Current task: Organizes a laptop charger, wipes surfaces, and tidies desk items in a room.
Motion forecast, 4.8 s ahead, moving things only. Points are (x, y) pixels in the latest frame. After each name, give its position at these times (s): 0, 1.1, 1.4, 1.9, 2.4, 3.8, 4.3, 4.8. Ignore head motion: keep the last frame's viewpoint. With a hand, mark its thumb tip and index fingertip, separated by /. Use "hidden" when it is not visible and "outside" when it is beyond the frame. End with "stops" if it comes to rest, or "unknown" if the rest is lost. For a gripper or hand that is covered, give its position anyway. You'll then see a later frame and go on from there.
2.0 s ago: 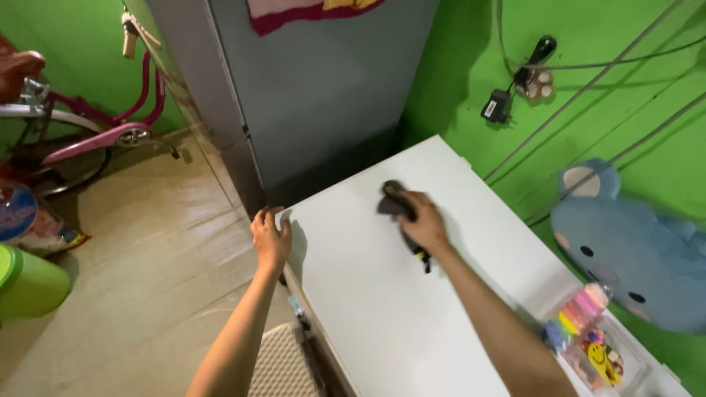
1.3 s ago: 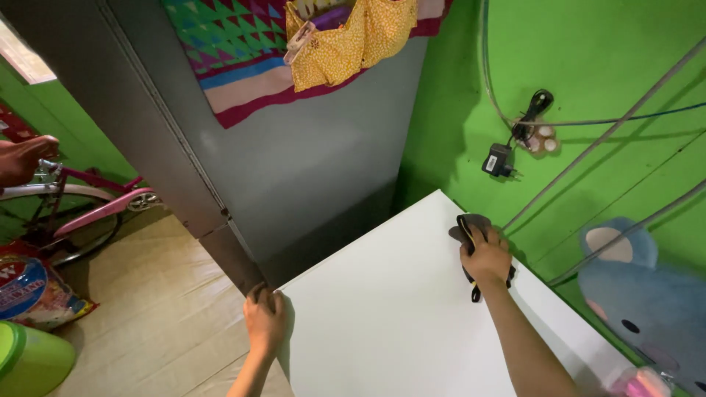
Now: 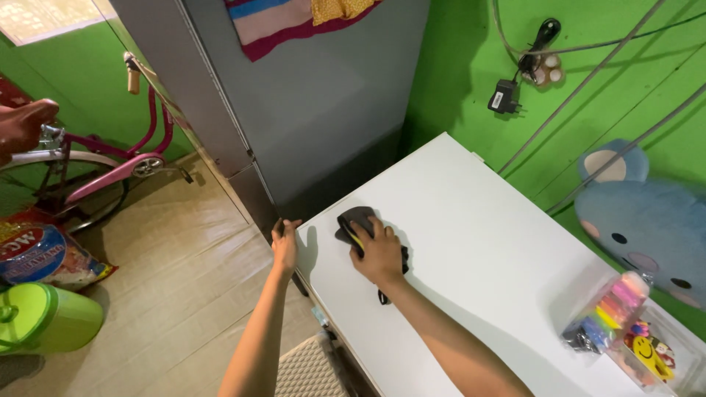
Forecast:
dark grey cleaning cloth with yellow lining: (364, 234) (457, 152) (440, 163) (395, 190) (336, 229) outside outside outside
left hand: (286, 220)/(292, 218) (300, 227)/(295, 217) (299, 231)/(295, 221) (296, 222)/(296, 215) (254, 241)/(263, 231) (623, 383)/(603, 370) outside outside
right hand: (355, 249)/(356, 223) (441, 151)/(453, 135) (423, 168)/(430, 150) (382, 197)/(384, 179) (327, 245)/(322, 222) outside outside outside

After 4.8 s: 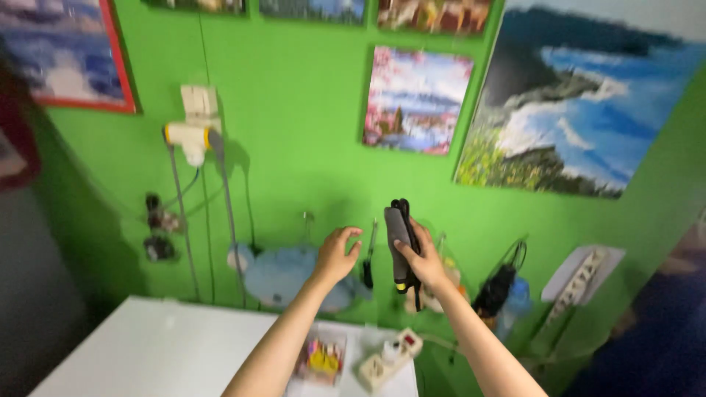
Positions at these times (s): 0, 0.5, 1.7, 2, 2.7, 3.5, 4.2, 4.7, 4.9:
dark grey cleaning cloth with yellow lining: (402, 245) (398, 94) (407, 64) (415, 71) (413, 146) (440, 110) (426, 172) (452, 159) (484, 123)
left hand: (359, 243)/(360, 233) (363, 170)/(360, 137) (375, 177)/(365, 142) (376, 179)/(365, 143) (381, 175)/(369, 142) (384, 169)/(378, 140) (388, 171)/(383, 143) (403, 178)/(388, 153) (424, 204)/(427, 179)
right hand: (397, 242)/(408, 218) (397, 126)/(390, 92) (402, 97)/(399, 58) (414, 101)/(405, 64) (408, 165)/(405, 147) (428, 134)/(430, 98) (423, 193)/(420, 165) (444, 180)/(449, 151) (470, 145)/(482, 114)

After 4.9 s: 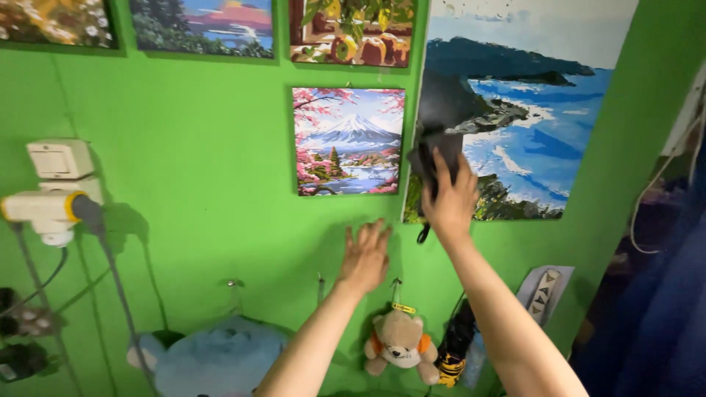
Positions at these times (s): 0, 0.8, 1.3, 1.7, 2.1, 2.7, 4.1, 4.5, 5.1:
dark grey cleaning cloth with yellow lining: (438, 162) (427, 217) (431, 219) (512, 221) (435, 185) (527, 203) (387, 236) (389, 238) (377, 291)
left hand: (383, 256)/(382, 226) (389, 265)/(402, 233) (390, 259)/(402, 236) (388, 259)/(402, 233) (389, 260)/(401, 236) (385, 257)/(405, 226) (306, 204)/(293, 188) (305, 202)/(289, 186) (246, 296)/(219, 273)
right hand: (425, 186)/(435, 153) (428, 243)/(419, 211) (435, 241)/(425, 215) (498, 235)/(507, 206) (440, 211)/(436, 181) (515, 218)/(537, 190) (388, 227)/(398, 186) (393, 228)/(405, 184) (381, 286)/(387, 254)

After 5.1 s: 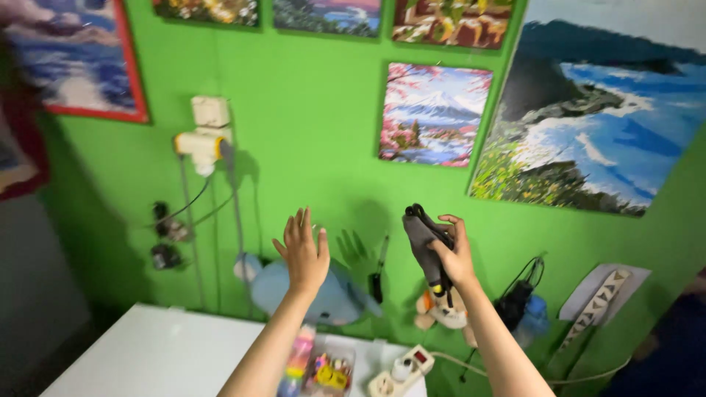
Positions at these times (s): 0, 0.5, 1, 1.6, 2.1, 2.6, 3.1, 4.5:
dark grey cleaning cloth with yellow lining: (427, 247) (367, 307) outside outside outside outside outside outside
left hand: (321, 230)/(303, 209) (272, 311)/(257, 280) (304, 378)/(294, 340) outside outside outside outside outside
right hand: (431, 243)/(441, 217) (366, 314)/(366, 278) (387, 393)/(394, 367) outside outside outside outside outside

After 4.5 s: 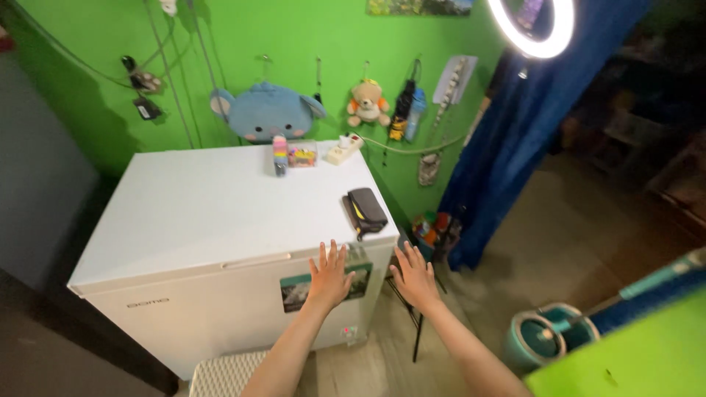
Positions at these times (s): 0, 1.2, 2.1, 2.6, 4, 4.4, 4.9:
left hand: (353, 274)/(342, 245) outside outside outside outside outside outside
right hand: (393, 267)/(398, 246) outside unknown

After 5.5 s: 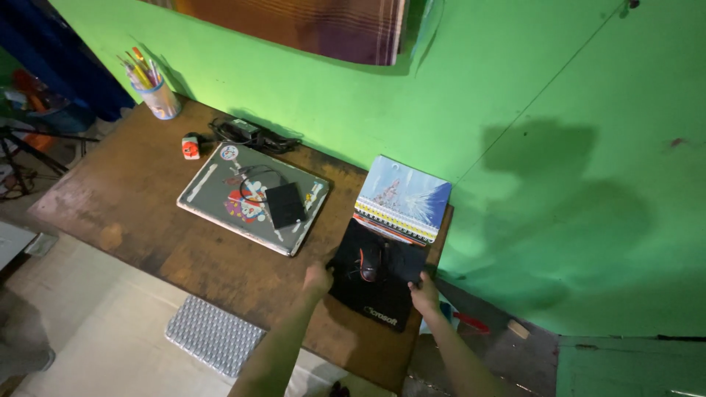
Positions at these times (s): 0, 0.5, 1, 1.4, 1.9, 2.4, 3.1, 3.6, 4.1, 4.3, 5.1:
black Microsoft mouse pad: (376, 275) (354, 270) (295, 235) (253, 181) (253, 169) (237, 155) (235, 163) (232, 166) (229, 169) (232, 169) (216, 167)
black and orange wired mouse: (371, 261) (347, 260) (273, 224) (206, 147) (191, 116) (171, 98) (171, 98) (171, 98) (171, 98) (171, 98) (171, 107)
black external hard drive with cable: (285, 205) (285, 205) (285, 205) hidden hidden hidden hidden hidden hidden hidden (283, 188)
left hand: (334, 267)/(328, 263) (307, 264)/(308, 252) (245, 237)/(242, 233) (202, 179)/(200, 169) (205, 161)/(202, 152) (268, 160)/(254, 136) (277, 185)/(253, 155) (273, 182)/(250, 152) (276, 180)/(250, 157) (265, 168)/(254, 157) (240, 161)/(239, 158)
right hand: (408, 279)/(421, 269) (389, 269)/(392, 259) (333, 230)/(339, 220) (290, 184)/(292, 179) (290, 176)/(293, 175) (313, 182)/(306, 165) (300, 164)/(306, 152) (277, 149)/(280, 142) (286, 166)/(290, 165) (266, 151)/(268, 153) (298, 165)/(292, 157)

